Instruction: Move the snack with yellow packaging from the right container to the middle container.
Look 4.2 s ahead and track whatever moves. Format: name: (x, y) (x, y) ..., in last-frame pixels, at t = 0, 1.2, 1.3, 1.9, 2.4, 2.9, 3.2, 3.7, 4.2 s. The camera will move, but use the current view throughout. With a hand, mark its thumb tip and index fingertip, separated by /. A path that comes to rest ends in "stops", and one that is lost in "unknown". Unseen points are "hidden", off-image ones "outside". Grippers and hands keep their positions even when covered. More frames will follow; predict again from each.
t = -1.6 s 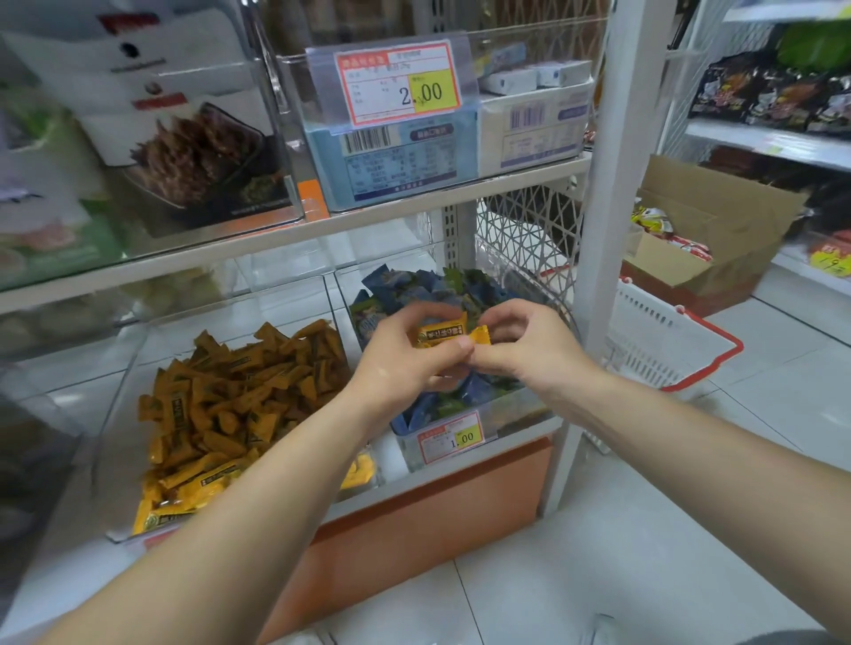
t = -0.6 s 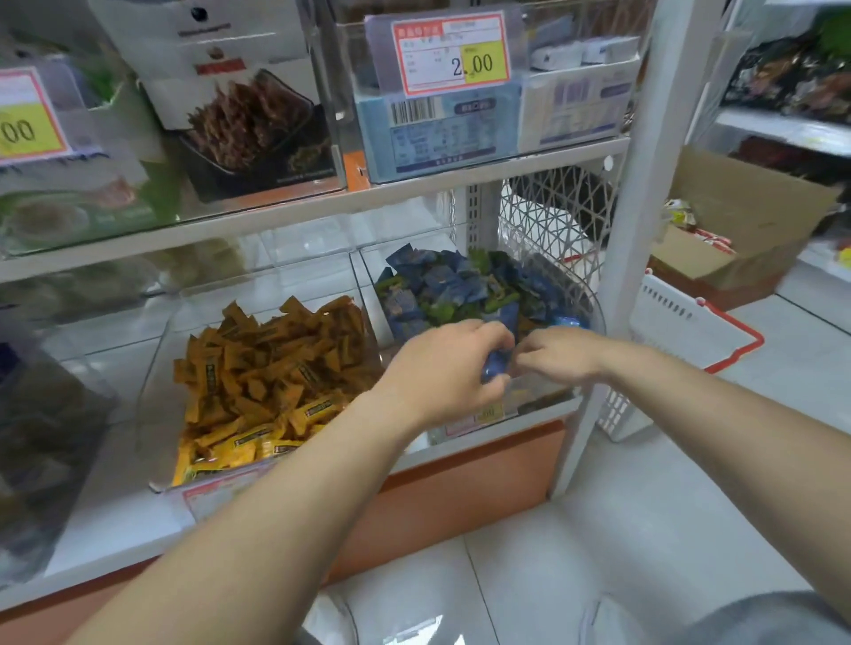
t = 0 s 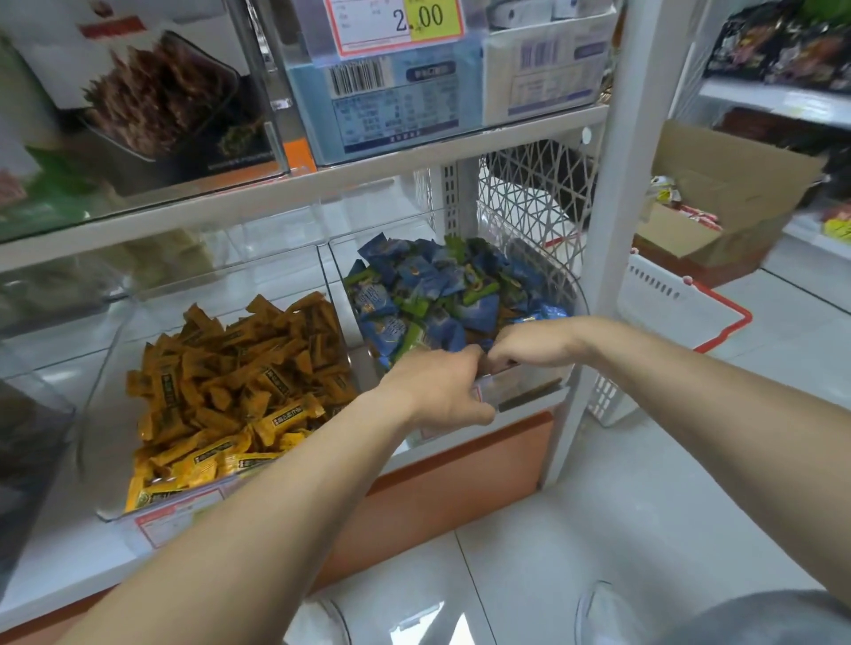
yellow snack packet: hidden (488, 365) (488, 365) (485, 368) (467, 290) hidden hidden hidden hidden
yellow snack packet: hidden hidden hidden hidden (498, 320) (436, 308) (434, 322) (444, 324) (441, 331)
left hand: (495, 404)/(481, 367) (505, 378)/(485, 357) (504, 379)/(485, 357) (501, 383)/(486, 359) (468, 291)/(466, 290) (455, 321)/(440, 290) (452, 334)/(441, 299) (460, 333)/(447, 301) (458, 342)/(448, 313)
right hand: (497, 369)/(509, 361) (537, 395)/(542, 376) (542, 396)/(544, 379) (538, 388)/(543, 377) (515, 321)/(501, 299) (497, 362)/(491, 354) (511, 420)/(507, 373) (490, 422)/(499, 376) (495, 423)/(499, 371)

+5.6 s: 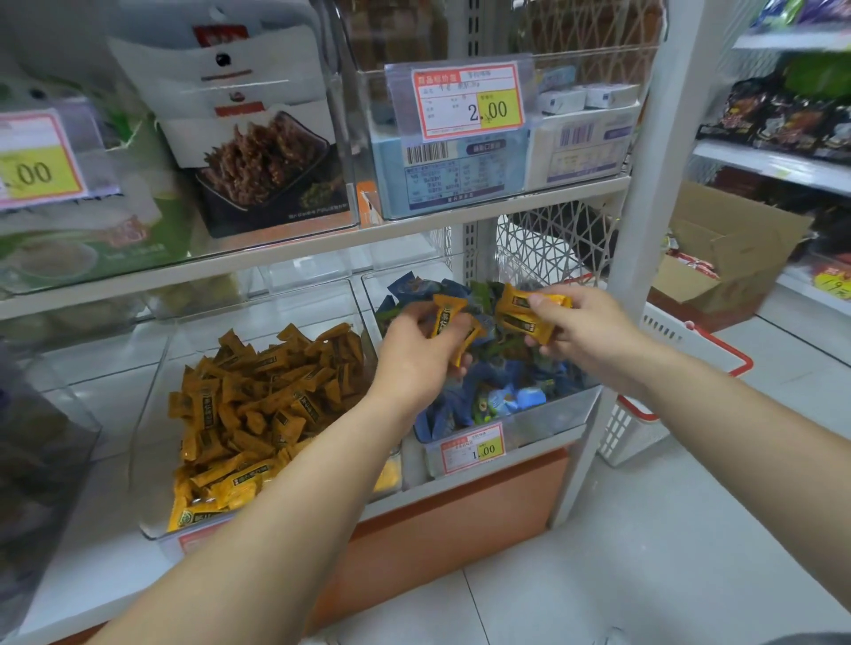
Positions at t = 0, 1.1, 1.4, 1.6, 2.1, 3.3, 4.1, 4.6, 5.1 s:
yellow snack packet: (448, 319) (340, 303) (337, 350) hidden hidden hidden hidden hidden hidden
bunch of yellow snack packets: (528, 313) (370, 315) (344, 362) hidden hidden hidden hidden hidden hidden
bunch of yellow snack packets: hidden hidden hidden hidden (517, 348) (526, 333) (504, 325) (461, 301) (425, 318)
left hand: (464, 313)/(455, 312) (390, 308)/(362, 315) (361, 372)/(335, 350) (415, 337)/(408, 319) (506, 372)/(507, 362) (520, 378)/(506, 362) (473, 278)/(473, 293) (484, 293)/(477, 300) (445, 324)/(432, 301)
right hand: (529, 297)/(521, 302) (415, 356)/(410, 301) (486, 329)/(478, 308) (513, 336)/(502, 303) (531, 360)/(513, 359) (525, 334)/(523, 330) (506, 321)/(503, 306) (473, 320)/(485, 290) (489, 354)/(498, 340)

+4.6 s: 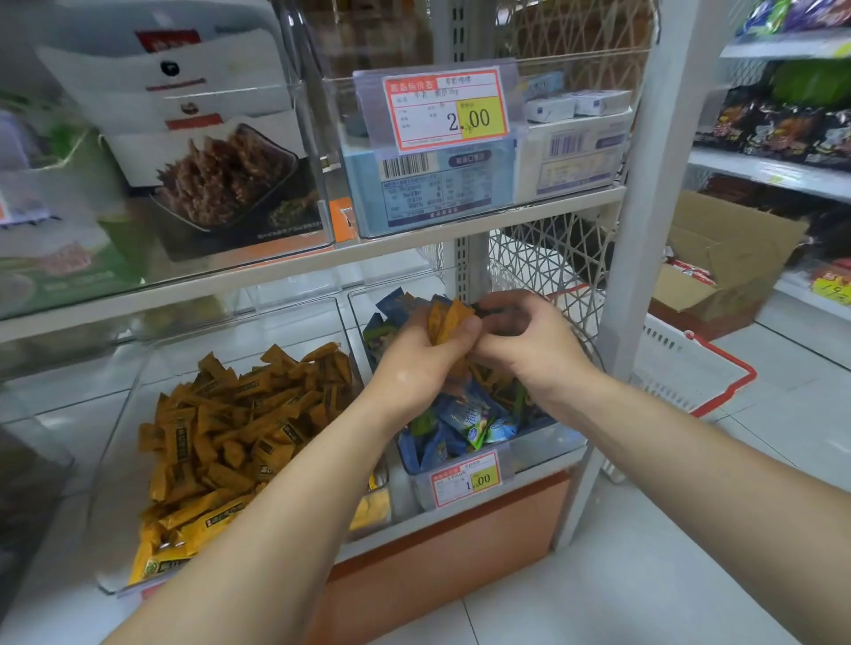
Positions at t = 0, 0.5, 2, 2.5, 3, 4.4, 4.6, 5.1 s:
bunch of yellow snack packets: (449, 322) (413, 340) (390, 317) (276, 384) hidden hidden hidden hidden
yellow snack packet: hidden hidden (415, 390) (325, 393) hidden hidden hidden hidden
yellow snack packet: hidden hidden hidden hidden hidden (488, 363) (464, 334) (396, 347)
left hand: (473, 313)/(467, 320) (433, 346)/(420, 321) (420, 322)/(394, 310) (304, 401)/(290, 373) (412, 367)/(413, 350) (470, 408)/(457, 369) (471, 362)/(454, 318) (407, 352)/(402, 341)
right hand: (463, 341)/(475, 309) (483, 374)/(492, 359) (400, 362)/(403, 369) (319, 398)/(315, 385) (450, 337)/(454, 337) (488, 342)/(477, 340) (475, 317)/(470, 311) (440, 384)/(437, 359)

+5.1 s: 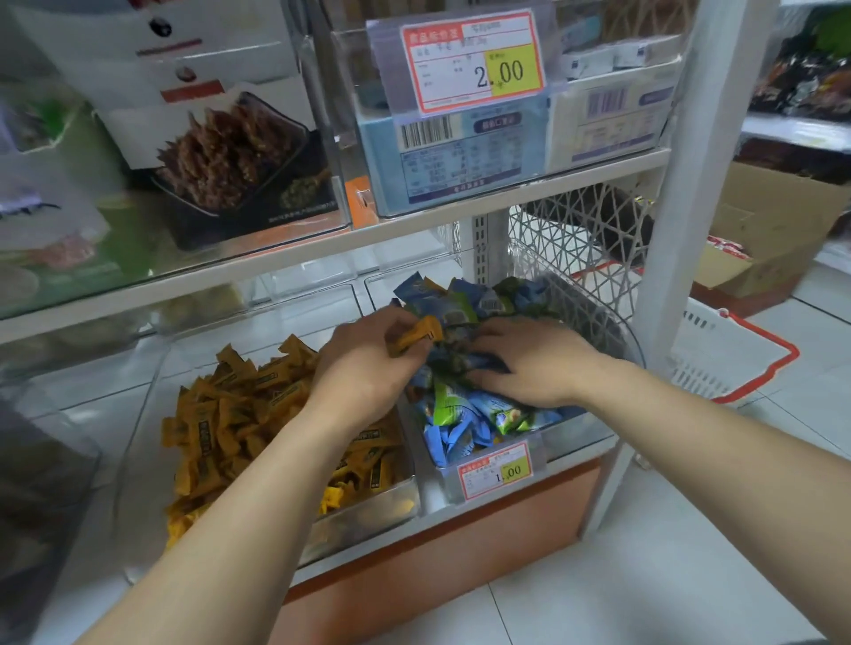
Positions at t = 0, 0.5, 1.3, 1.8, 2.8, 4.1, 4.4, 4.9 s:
yellow snack packet: (418, 334) (414, 332) (414, 332) (426, 293) hidden hidden hidden hidden
left hand: (429, 339)/(424, 327) (430, 335)/(423, 328) (428, 335)/(421, 318) (431, 296)/(424, 291) (433, 359)/(423, 330) (387, 317)/(384, 312) (391, 316)/(385, 310) (399, 313)/(393, 310)
right hand: (464, 371)/(460, 345) (457, 373)/(439, 342) (482, 356)/(487, 337) (462, 304)/(457, 292) (457, 322)/(470, 292) (473, 323)/(475, 320) (431, 335)/(459, 336) (456, 321)/(453, 309)

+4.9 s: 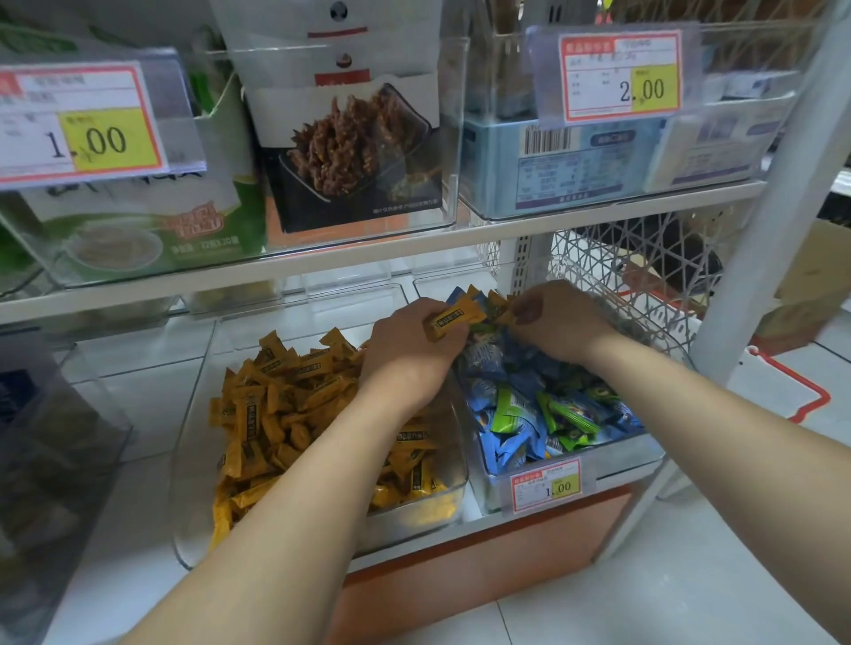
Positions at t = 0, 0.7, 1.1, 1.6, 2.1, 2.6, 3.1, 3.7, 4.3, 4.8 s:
yellow snack packet: (455, 317) (473, 320) (474, 309) hidden hidden hidden hidden hidden hidden hidden
yellow snack packet: (505, 317) (544, 322) (497, 297) (394, 344) (395, 347) hidden hidden hidden hidden hidden
yellow snack packet: hidden hidden hidden hidden hidden (525, 312) (538, 334) (445, 314) hidden hidden
left hand: (461, 317)/(454, 313) (481, 319)/(481, 316) (511, 301)/(515, 290) (398, 348)/(397, 329) (417, 345)/(407, 319) (520, 326)/(500, 275) (561, 368)/(539, 300) (463, 321)/(452, 297) (489, 357)/(475, 317) (522, 360)/(515, 358)
right hand: (508, 331)/(505, 319) (567, 314)/(560, 309) (518, 306)/(517, 301) (502, 294)/(498, 286) (500, 303)/(502, 299) (540, 298)/(544, 293) (548, 316)/(551, 311) (516, 325)/(513, 318) (469, 316)/(470, 299) (516, 316)/(528, 329)

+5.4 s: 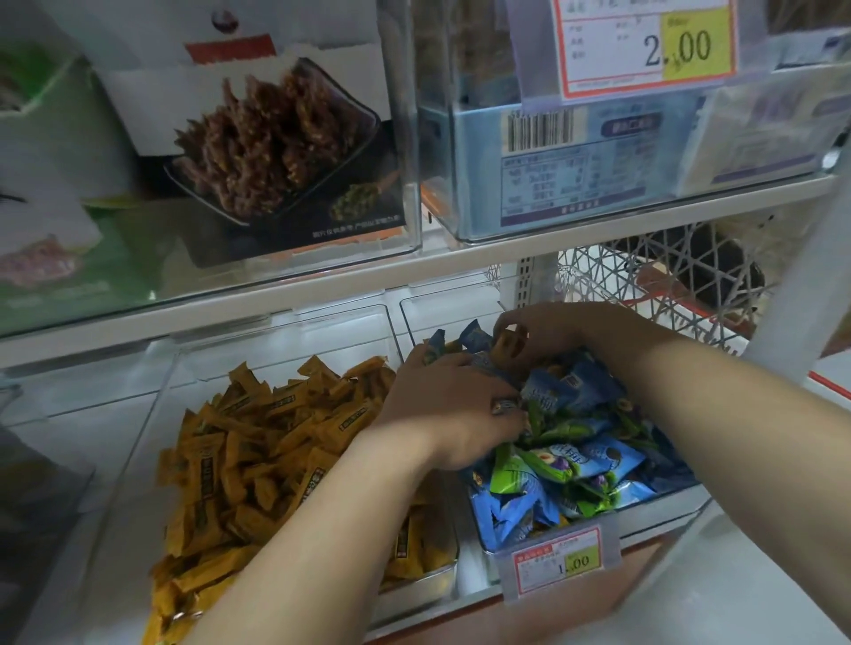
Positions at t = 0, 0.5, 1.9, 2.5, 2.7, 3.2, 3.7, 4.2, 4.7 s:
bunch of yellow snack packets: (509, 343) (519, 303) (532, 349) (377, 348) (323, 399) hidden hidden hidden hidden
left hand: (528, 407)/(524, 392) (529, 406)/(524, 389) (538, 348)/(504, 327) (371, 332)/(353, 320) (325, 399)/(309, 360) (467, 401)/(461, 377) (554, 442)/(545, 394) (555, 443)/(543, 400) (524, 358)/(494, 310)
right hand: (507, 367)/(494, 339) (503, 327)/(512, 297) (548, 314)/(532, 328) (387, 314)/(378, 323) (326, 375)/(324, 363) (526, 338)/(520, 333) (505, 372)/(502, 358) (510, 365)/(510, 363) (523, 327)/(525, 323)

